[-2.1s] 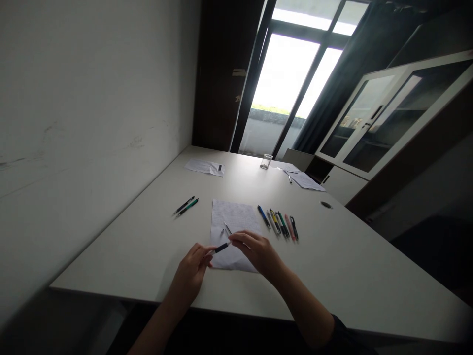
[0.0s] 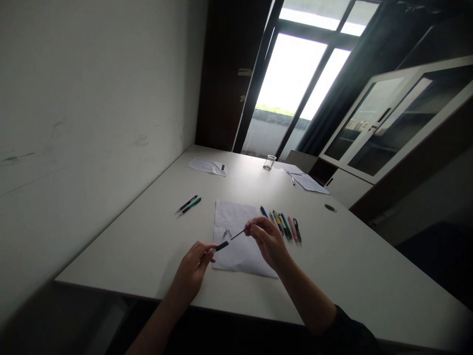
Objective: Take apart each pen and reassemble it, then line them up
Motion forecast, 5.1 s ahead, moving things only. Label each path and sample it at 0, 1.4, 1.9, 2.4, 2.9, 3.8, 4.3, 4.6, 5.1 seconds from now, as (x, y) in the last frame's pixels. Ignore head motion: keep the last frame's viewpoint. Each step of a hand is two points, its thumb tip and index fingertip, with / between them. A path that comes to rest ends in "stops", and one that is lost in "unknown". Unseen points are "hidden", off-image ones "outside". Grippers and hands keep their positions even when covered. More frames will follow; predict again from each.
right hand: (252, 227)/(252, 226) (231, 233)/(228, 229) (233, 229)/(232, 230) (242, 229)/(238, 223) (237, 237)/(238, 235) (231, 247)/(231, 246) (234, 233)/(229, 228) (227, 234)/(223, 232) (236, 240)/(234, 238)

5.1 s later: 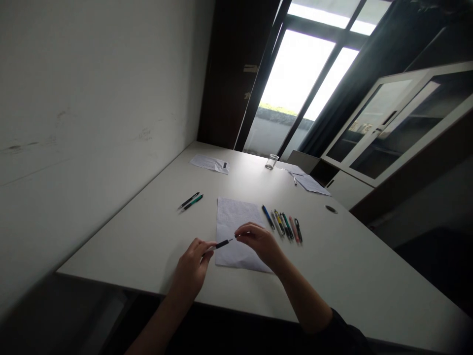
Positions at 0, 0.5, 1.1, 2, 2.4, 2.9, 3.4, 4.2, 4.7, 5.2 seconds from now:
white pen with black grip: (216, 247) (216, 247) (218, 249) (222, 254) (224, 254) (225, 256) (226, 260) (242, 260) (258, 235) (282, 218)
silver pen tip cone: (236, 237) (234, 238) (232, 245) hidden hidden hidden hidden hidden hidden (278, 231)
left hand: (211, 252)/(218, 245) (210, 252)/(218, 245) (212, 255)/(221, 248) (216, 258)/(225, 251) (217, 259)/(226, 255) (219, 259)/(228, 253) (221, 262)/(228, 260) (226, 262)/(225, 261) (226, 245)/(223, 241) (229, 261)/(237, 247)
right hand: (239, 237)/(237, 236) (237, 240)/(235, 238) (234, 244)/(230, 245) (239, 257)/(237, 253) (239, 259)/(237, 251) (241, 260)/(239, 257) (243, 262)/(244, 271) (255, 263)/(251, 263) (259, 241)/(254, 226) (283, 210)/(284, 200)

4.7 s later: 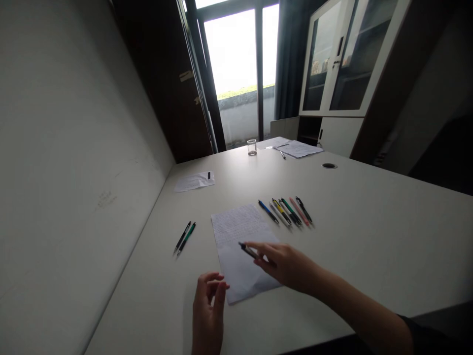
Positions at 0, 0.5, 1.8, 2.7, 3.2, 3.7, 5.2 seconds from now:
white pen with black grip: (253, 254) (274, 216) (276, 210) (278, 213) (276, 215) (278, 218) (256, 220)
silver pen tip cone: hidden (275, 236) (271, 229) (259, 219) (255, 212) (258, 221) (245, 229)
white sheet of paper with handwriting: (246, 247) (248, 245) (233, 247) (232, 244) (231, 247) stops
left hand: (224, 285)/(222, 278) (241, 294)/(243, 274) (223, 301)/(223, 276) (263, 274)/(268, 268) (252, 259)/(262, 255) (251, 258)/(262, 252) (253, 257)/(261, 246)
right hand: (257, 261)/(246, 246) (271, 207)/(269, 193) (275, 205)/(277, 191) (271, 210)/(277, 214) (266, 211)/(260, 213) (261, 218)/(260, 223) (245, 222)/(250, 229)

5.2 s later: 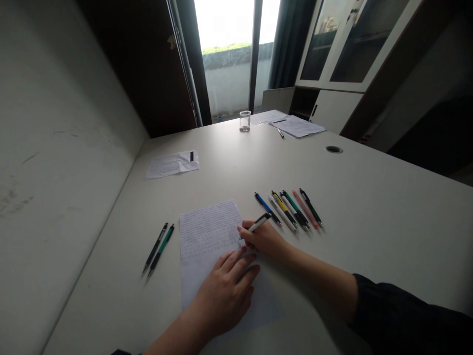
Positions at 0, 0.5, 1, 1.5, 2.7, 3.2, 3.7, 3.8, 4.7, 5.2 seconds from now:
white pen with black grip: (254, 228) (254, 227) (254, 225) (272, 210) (321, 189) (321, 189) (312, 193) (303, 195) (294, 207) (294, 207)
silver pen tip cone: (239, 241) (241, 240) (242, 240) (260, 233) hidden hidden hidden hidden hidden hidden
black pen with grey-blue grip: (155, 248) (155, 248) (155, 248) (155, 248) (155, 248) (155, 248) (155, 248) (153, 244) (171, 254) (178, 253)
chrome pen tip cone: hidden hidden hidden hidden hidden hidden hidden hidden (204, 255) (206, 245)
left hand: (252, 287)/(262, 269) (251, 288)/(262, 269) (252, 288)/(262, 270) (251, 289)/(263, 270) (251, 291)/(262, 274) (249, 292)/(262, 276) (176, 247)/(180, 240) (159, 244)/(161, 241) (173, 252)/(170, 251) (181, 252)/(178, 255)
right hand: (239, 230)/(246, 240) (240, 229)/(246, 239) (240, 229)/(246, 239) (256, 211)/(264, 223) (305, 192)/(334, 169) (303, 194)/(333, 168) (300, 195)/(317, 170) (297, 199)/(305, 174) (230, 245)/(220, 240) (205, 243)/(213, 256)

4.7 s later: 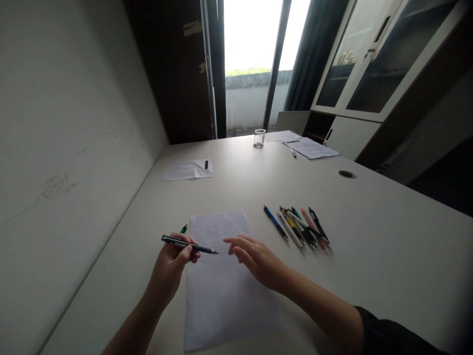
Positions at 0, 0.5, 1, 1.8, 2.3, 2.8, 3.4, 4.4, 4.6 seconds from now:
black pen with grey-blue grip: (189, 246) (190, 242) (181, 239) (180, 243) (176, 245) (178, 246) (173, 246) stops
chrome pen tip cone: (216, 252) (217, 244) (213, 243) hidden hidden hidden (211, 248) stops
left hand: (190, 244)/(186, 243) (196, 246)/(192, 249) (192, 243)/(189, 245) (193, 245)/(189, 247) (199, 250)/(200, 245) stops
right hand: (240, 247)/(231, 242) (217, 242)/(222, 256) (213, 244)/(218, 250) (216, 250)/(218, 252) (213, 248)/(218, 260) (213, 251)/(218, 261) (210, 252)/(212, 252) (212, 247)/(213, 251) (210, 250)/(212, 247)

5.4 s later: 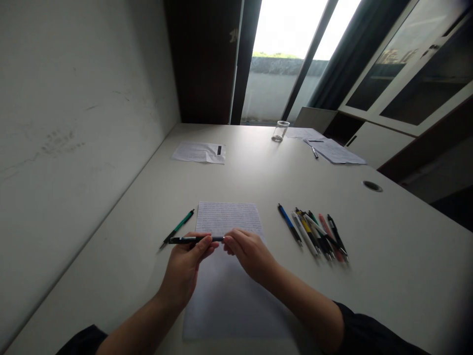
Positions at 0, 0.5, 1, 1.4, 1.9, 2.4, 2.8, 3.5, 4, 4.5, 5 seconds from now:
black pen with grey-blue grip: (197, 240) (197, 238) (192, 234) (191, 234) (190, 233) (189, 234) (189, 234) (193, 235) (182, 232) (176, 229) (178, 231)
chrome pen tip cone: (225, 239) (225, 238) (224, 236) (224, 235) (224, 235) (225, 235) (223, 235) (225, 240) (227, 239) (214, 259) (216, 261)
left hand: (210, 239)/(209, 237) (208, 237)/(207, 235) (199, 232)/(203, 232) (197, 231)/(201, 231) (196, 231)/(197, 227) (195, 230)/(197, 226) (196, 232)/(197, 227) (199, 234)/(202, 230) (189, 229)/(191, 223) (183, 225)/(184, 219) (185, 226)/(185, 220)
right hand: (228, 239)/(226, 248) (226, 242)/(225, 240) (226, 241)/(224, 239) (227, 239)/(223, 237) (227, 238)/(223, 238) (228, 236)/(224, 238) (226, 240)/(225, 239) (226, 243)/(225, 242) (230, 241)/(228, 239) (220, 261)/(218, 262) (225, 248)/(220, 246)

